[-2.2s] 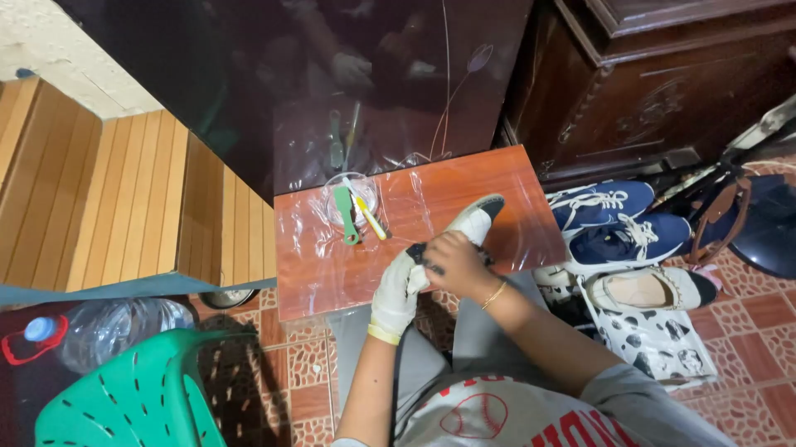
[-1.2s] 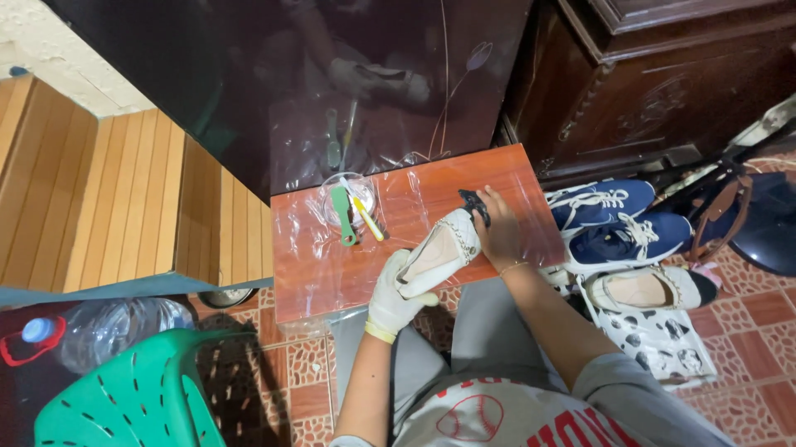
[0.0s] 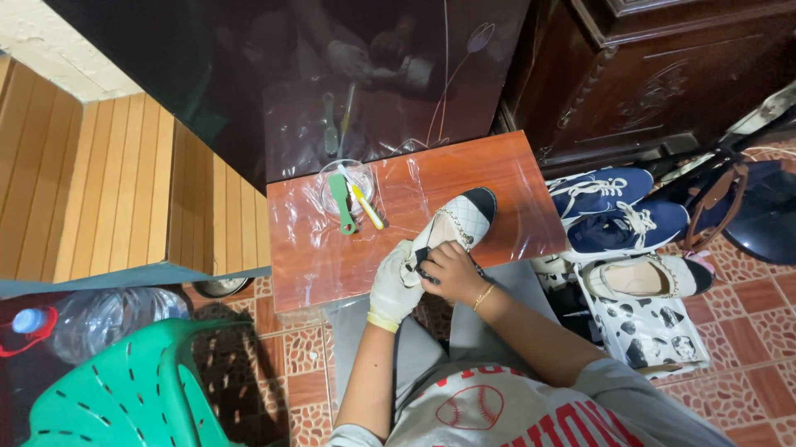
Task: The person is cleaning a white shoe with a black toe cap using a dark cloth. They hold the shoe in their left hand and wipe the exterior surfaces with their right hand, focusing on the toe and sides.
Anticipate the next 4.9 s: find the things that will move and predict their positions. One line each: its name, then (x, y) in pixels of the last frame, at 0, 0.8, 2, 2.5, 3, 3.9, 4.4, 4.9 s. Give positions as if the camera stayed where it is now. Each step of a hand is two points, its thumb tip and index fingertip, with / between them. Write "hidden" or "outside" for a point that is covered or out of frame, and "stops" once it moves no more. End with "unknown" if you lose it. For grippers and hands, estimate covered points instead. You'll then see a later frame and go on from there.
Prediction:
dark cloth: (425, 262) (439, 204) (478, 192) (458, 204) (475, 208) (415, 238) (437, 191) (465, 183)
right hand: (419, 275)/(425, 268) (438, 211)/(431, 188) (477, 202)/(483, 187) (471, 212)/(461, 203) (490, 228)/(471, 212) (420, 243)/(416, 238) (454, 202)/(440, 191) (478, 192)/(471, 182)

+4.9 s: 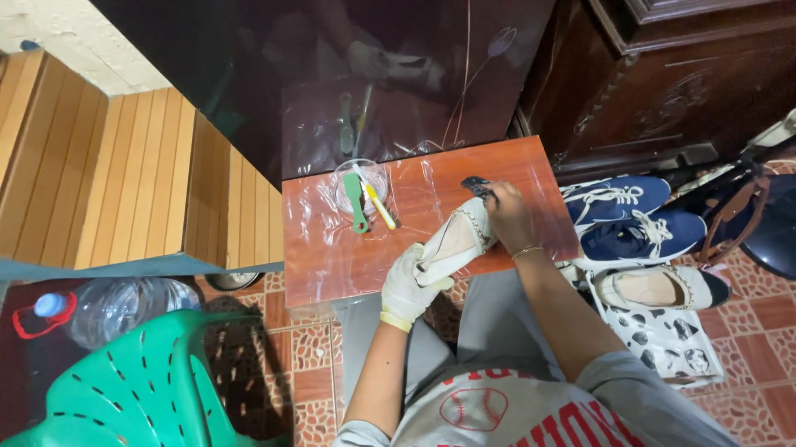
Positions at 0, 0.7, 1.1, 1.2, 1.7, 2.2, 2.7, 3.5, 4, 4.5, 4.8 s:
white flat shoe with black toe cap: (459, 236) (458, 239) (464, 233) (466, 232) (465, 234) (466, 233) (467, 232) (465, 234) (467, 228) (495, 238) (485, 243)
dark cloth: (478, 187) (466, 230) (433, 265) (432, 264) (426, 276) (402, 278) (420, 251) (529, 216) (462, 253) (454, 236) (472, 230)
left hand: (451, 284)/(418, 248) (452, 285)/(423, 249) (449, 278)/(427, 248) (447, 274)/(426, 250) (442, 286)/(423, 251) (443, 283)/(427, 252) (447, 284)/(430, 260) (468, 285)/(445, 255) (461, 278)/(445, 251) (453, 259)/(446, 244) (451, 270)/(445, 250)
right hand: (490, 196)/(484, 187) (477, 247)/(465, 228) (444, 277)/(437, 261) (442, 281)/(438, 260) (436, 294)/(431, 277) (424, 288)/(400, 270) (447, 263)/(424, 245) (530, 221)/(534, 208) (484, 261)/(466, 248) (476, 247)/(461, 233) (488, 244)/(479, 227)

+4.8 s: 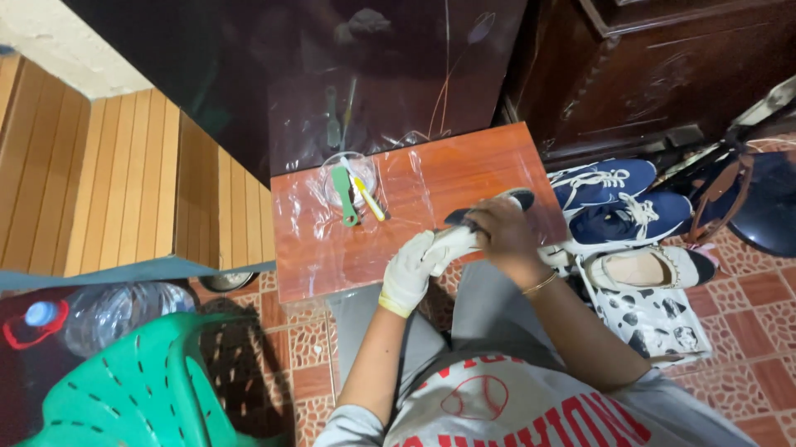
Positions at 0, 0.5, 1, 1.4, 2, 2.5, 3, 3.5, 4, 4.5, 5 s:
white flat shoe with black toe cap: (475, 231) (453, 225) (450, 226) (449, 227) (451, 227) (451, 225) (450, 226) (451, 224) (453, 223) (449, 223) (464, 223)
dark cloth: (463, 219) (479, 189) (471, 189) (467, 184) (472, 179) (489, 192) (487, 200) (497, 196) (497, 218) (486, 183) (460, 225)
left hand: (442, 258)/(436, 239) (429, 260)/(416, 230) (431, 262)/(410, 233) (432, 267)/(412, 236) (429, 265)/(413, 233) (429, 266)/(413, 232) (426, 265)/(413, 232) (428, 266)/(415, 233) (429, 266)/(414, 233) (434, 264)/(401, 218) (428, 257)/(413, 225)
right hand: (478, 233)/(469, 216) (491, 201)/(479, 184) (485, 198)/(475, 183) (479, 193)/(471, 181) (481, 194)/(475, 180) (496, 208)/(491, 188) (488, 197)/(492, 174) (502, 189)/(504, 173) (493, 229)/(493, 199) (482, 190)/(478, 175) (464, 229)/(457, 226)

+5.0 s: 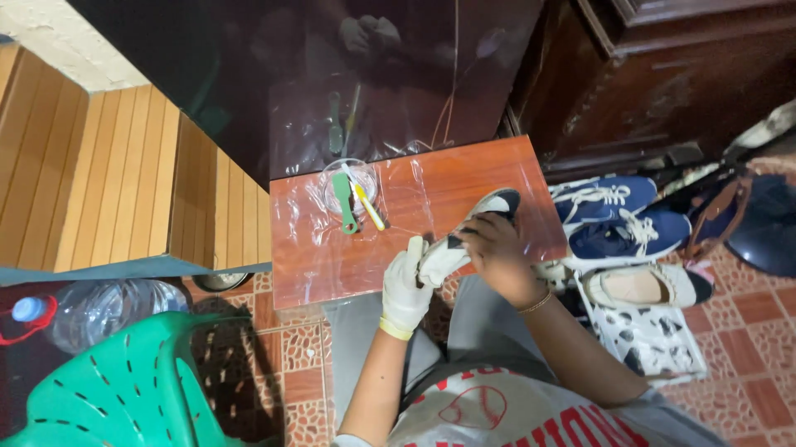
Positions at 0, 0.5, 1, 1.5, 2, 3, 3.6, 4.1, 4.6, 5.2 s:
white flat shoe with black toe cap: (465, 236) (466, 235) (468, 233) (470, 235) (451, 233) (449, 228) (454, 226) (454, 230) (452, 237) (461, 236)
dark cloth: (460, 236) (463, 243) (444, 272) (445, 280) (511, 228) (461, 230) (424, 251) (448, 243) (467, 196) (495, 182)
left hand: (427, 268)/(413, 236) (433, 272)/(405, 243) (437, 272)/(408, 243) (434, 277)/(411, 245) (434, 274)/(416, 246) (434, 273)/(426, 269) (427, 271)/(419, 261) (436, 273)/(427, 265) (436, 279)/(423, 259) (442, 280)/(432, 268)
right hand: (464, 240)/(458, 237) (468, 242)/(460, 233) (449, 270)/(439, 270) (450, 275)/(442, 282) (534, 211)/(532, 202) (463, 253)/(463, 229) (434, 269)/(417, 259) (456, 245)/(454, 232) (467, 199)/(462, 183) (501, 183)/(500, 172)

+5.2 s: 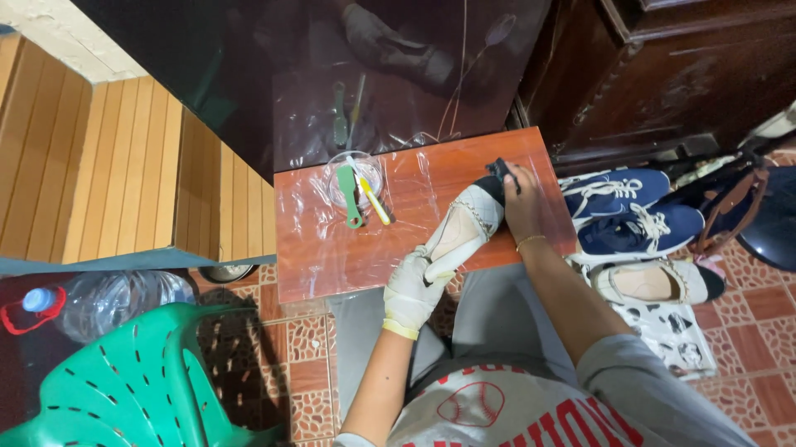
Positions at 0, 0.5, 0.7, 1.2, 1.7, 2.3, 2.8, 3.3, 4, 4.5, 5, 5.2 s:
white flat shoe with black toe cap: (465, 228) (448, 225) stops
dark cloth: (500, 173) (481, 182) (478, 183) (478, 183) (479, 183) (477, 183) (480, 183) (463, 205) (485, 216) (459, 185) (480, 195) (485, 201)
left hand: (447, 273)/(436, 261) (431, 270)/(418, 253) (430, 270)/(415, 245) (430, 269)/(413, 240) (429, 270)/(417, 247) (428, 269)/(409, 236) (430, 270)/(418, 246) stops
right hand: (506, 173)/(505, 162) (483, 194)/(476, 173) (479, 196)/(467, 183) (479, 195)/(467, 182) (479, 195)/(467, 181) (477, 195)/(466, 182) (479, 194)/(468, 181) (471, 220)/(456, 209) (494, 216)/(486, 200) (462, 196)/(451, 180) (483, 210)/(470, 192) (488, 220)/(476, 200)

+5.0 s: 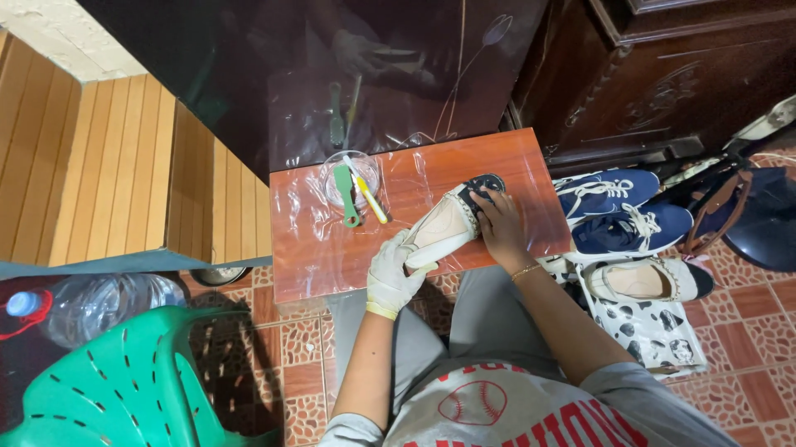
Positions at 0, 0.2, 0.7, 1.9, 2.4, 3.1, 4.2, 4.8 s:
dark cloth: (479, 196) (484, 202) (491, 214) (480, 222) (451, 190) (499, 201) (408, 221) (417, 250)
left hand: (428, 270)/(418, 250) (428, 270)/(416, 248) (426, 270)/(416, 248) (426, 269)/(415, 250) (427, 270)/(414, 248) (425, 270)/(413, 255) (425, 266)/(412, 242) (427, 270)/(388, 224)
right hand: (481, 210)/(469, 193) (486, 221)/(475, 201) (492, 211)/(488, 188) (484, 217)/(481, 212) (456, 188)/(452, 181) (497, 204)/(503, 189) (407, 221)/(414, 212) (422, 259)/(420, 252)

